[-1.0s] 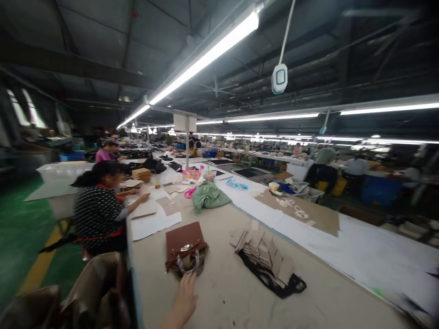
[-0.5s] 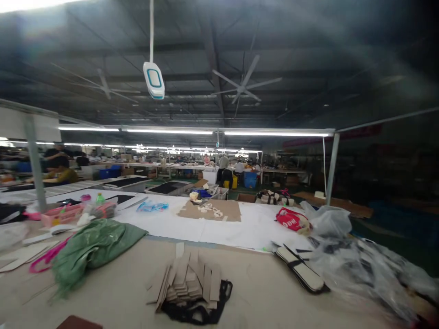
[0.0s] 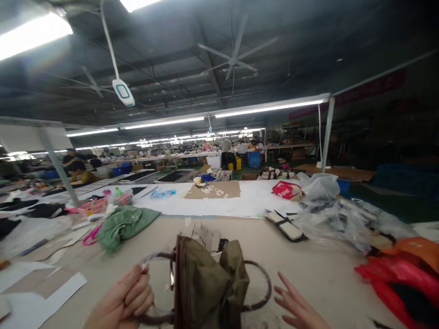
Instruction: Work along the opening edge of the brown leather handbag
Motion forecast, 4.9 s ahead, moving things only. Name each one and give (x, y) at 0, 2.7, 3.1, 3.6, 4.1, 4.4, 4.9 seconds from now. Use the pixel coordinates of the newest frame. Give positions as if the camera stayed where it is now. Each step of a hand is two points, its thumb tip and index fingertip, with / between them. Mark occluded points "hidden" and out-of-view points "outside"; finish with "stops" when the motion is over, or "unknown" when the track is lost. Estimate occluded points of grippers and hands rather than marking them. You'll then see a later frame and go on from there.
brown leather handbag: (208, 285) outside outside outside outside outside outside
left hand: (142, 268)/(146, 278) outside outside outside outside outside outside
right hand: (286, 291)/(281, 276) outside outside outside outside outside outside

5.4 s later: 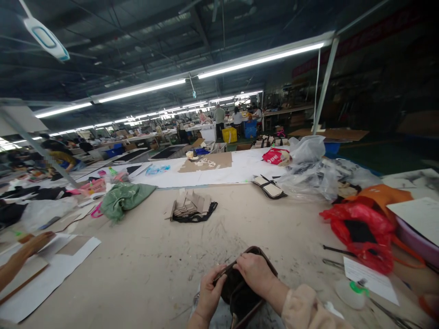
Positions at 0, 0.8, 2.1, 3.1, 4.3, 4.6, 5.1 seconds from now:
left hand: (225, 275)/(227, 269) (226, 272)/(228, 269) (225, 267)/(226, 265) (225, 265)/(226, 265) (227, 258)/(229, 263) (232, 261)/(236, 255) (234, 253)/(237, 256)
right hand: (238, 264)/(240, 269) (238, 262)/(240, 268) (236, 260)/(239, 264) (235, 259)/(237, 259) (240, 254)/(239, 256) (239, 252)/(240, 256) (246, 252)/(243, 249)

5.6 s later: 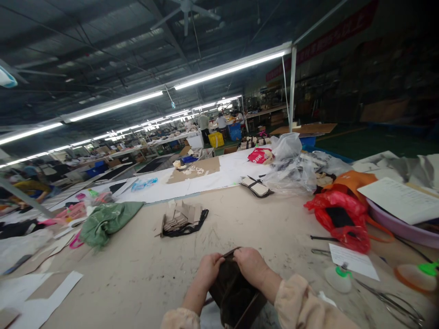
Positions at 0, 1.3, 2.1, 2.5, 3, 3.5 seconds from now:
brown leather handbag: (235, 293) (236, 292) (239, 288) (240, 289) (239, 285) (240, 285)
left hand: (222, 258)/(226, 263) (223, 260)/(224, 269) (230, 258)/(229, 264) (230, 258)/(230, 264) (234, 254)/(239, 252) (234, 252)/(237, 257)
right hand: (236, 257)/(235, 261) (237, 252)/(236, 251) (242, 253)/(239, 248) (242, 251)/(242, 254) (242, 248)/(241, 251) (245, 249)/(239, 240)

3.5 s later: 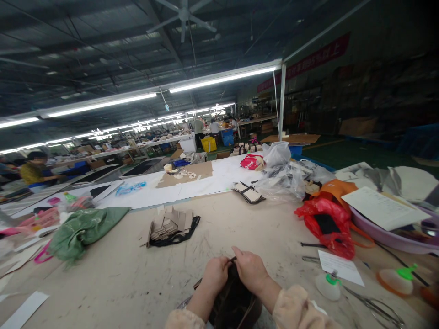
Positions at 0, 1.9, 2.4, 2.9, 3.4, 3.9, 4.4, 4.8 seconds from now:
brown leather handbag: (234, 301) (236, 276) (237, 276) (250, 319) (257, 325) (252, 321) (254, 319) (251, 323)
left hand: (228, 264)/(231, 269) (211, 253)/(212, 260) unknown
right hand: (239, 260)/(233, 250) (272, 322)/(265, 288) (263, 274)/(257, 273) (279, 302)/(272, 300) (276, 302)/(269, 299) (268, 287)/(268, 291) (269, 288)/(270, 292) (262, 292)/(261, 290)

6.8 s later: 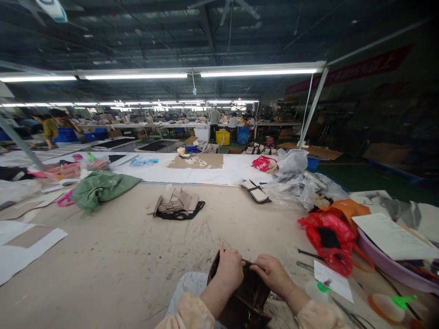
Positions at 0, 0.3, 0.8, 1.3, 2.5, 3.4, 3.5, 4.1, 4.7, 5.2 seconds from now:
brown leather handbag: (244, 296) (243, 295) (243, 293) (244, 294) (244, 283) outside outside outside outside outside
left hand: (243, 262)/(242, 266) (242, 262)/(241, 265) (238, 257)/(236, 260) (237, 257)/(236, 260) (237, 254)/(235, 261) (237, 322)/(231, 324) (234, 314)/(229, 318) (232, 321)/(228, 324) (232, 320)/(225, 322) (233, 312)/(227, 314)
right hand: (251, 265)/(257, 275) (252, 263)/(259, 274) (253, 264)/(260, 275) (248, 264)/(249, 268) (261, 269)/(263, 274) outside outside (244, 327)/(240, 318) outside/(244, 323) (247, 328)/(246, 326)

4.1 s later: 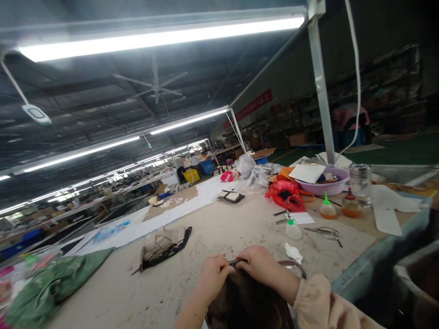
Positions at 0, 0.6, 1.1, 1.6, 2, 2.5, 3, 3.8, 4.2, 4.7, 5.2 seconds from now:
brown leather handbag: (247, 300) (247, 306) (249, 304) (248, 303) (244, 305) (236, 309) (240, 311) (243, 303) stops
left hand: (230, 268)/(230, 276) (230, 267)/(228, 276) (230, 263)/(229, 272) (228, 263)/(227, 271) (228, 286)/(231, 283) (211, 259)/(211, 266) (201, 296)/(213, 275) (221, 267)/(220, 272) (220, 268)/(220, 273) (220, 264)/(219, 269) (220, 264)/(219, 267)
right hand: (239, 265)/(238, 266) (242, 265)/(241, 266) (241, 263)/(243, 267) (236, 266)/(240, 268) (236, 268)/(240, 272) (234, 272)/(235, 276) (239, 271)/(241, 276) (238, 269)/(243, 273) (235, 268)/(240, 272) stops

